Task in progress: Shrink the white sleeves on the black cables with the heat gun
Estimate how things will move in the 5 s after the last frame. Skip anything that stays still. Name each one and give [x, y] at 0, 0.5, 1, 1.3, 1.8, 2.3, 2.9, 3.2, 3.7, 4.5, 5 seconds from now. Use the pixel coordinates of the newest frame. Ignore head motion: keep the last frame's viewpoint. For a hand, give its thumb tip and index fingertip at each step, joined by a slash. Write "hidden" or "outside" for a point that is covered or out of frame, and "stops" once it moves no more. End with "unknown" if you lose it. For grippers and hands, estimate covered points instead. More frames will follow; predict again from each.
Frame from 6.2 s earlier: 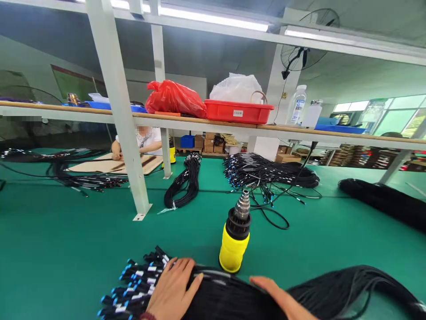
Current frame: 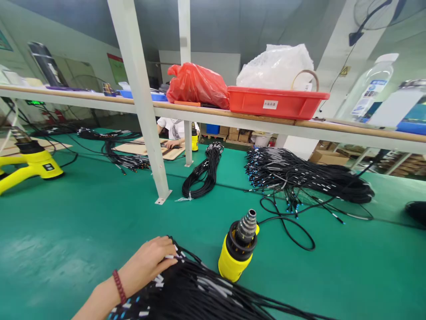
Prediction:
black cable with white sleeve: hidden hidden [281, 249] [277, 222] [271, 205] [268, 203] [268, 203] [267, 204] [269, 204] [267, 205] [269, 209]

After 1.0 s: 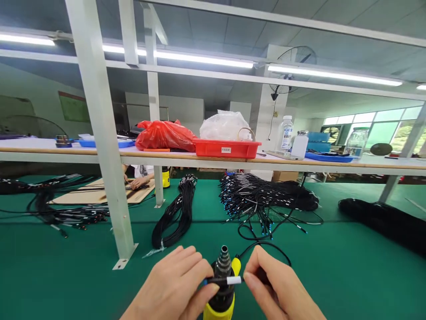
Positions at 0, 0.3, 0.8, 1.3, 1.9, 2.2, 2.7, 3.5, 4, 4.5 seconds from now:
black cable with white sleeve: [234, 280] [232, 258] [228, 245] stops
left hand: [216, 283]/[211, 290] [211, 260]/[205, 274] [213, 236]/[203, 258] [215, 238]/[206, 258] [213, 241]/[209, 253] [211, 235]/[205, 257] [215, 239]/[210, 254] [214, 237]/[209, 252] [211, 234]/[206, 256] [212, 240]/[213, 243]
right hand: [245, 272]/[253, 292] [241, 258]/[248, 270] [236, 242]/[242, 254] [238, 242]/[241, 253] [237, 244]/[237, 251] [238, 243]/[237, 257] [239, 246]/[237, 254] [242, 246]/[239, 255] [241, 243]/[241, 261] [243, 245]/[242, 253]

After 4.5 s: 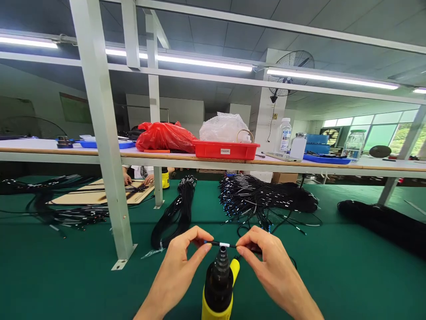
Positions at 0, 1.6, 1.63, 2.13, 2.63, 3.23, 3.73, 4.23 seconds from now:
black cable with white sleeve: [225, 244] [255, 253] [213, 241] stops
left hand: [210, 240]/[212, 243] [181, 265]/[184, 268] [176, 276]/[181, 276] outside unknown
right hand: [242, 245]/[240, 253] [260, 230]/[261, 226] [262, 234]/[264, 230] [273, 263]/[273, 259] [250, 292]/[240, 271] [240, 248]/[247, 264] [238, 248]/[248, 261] [236, 247]/[244, 259]

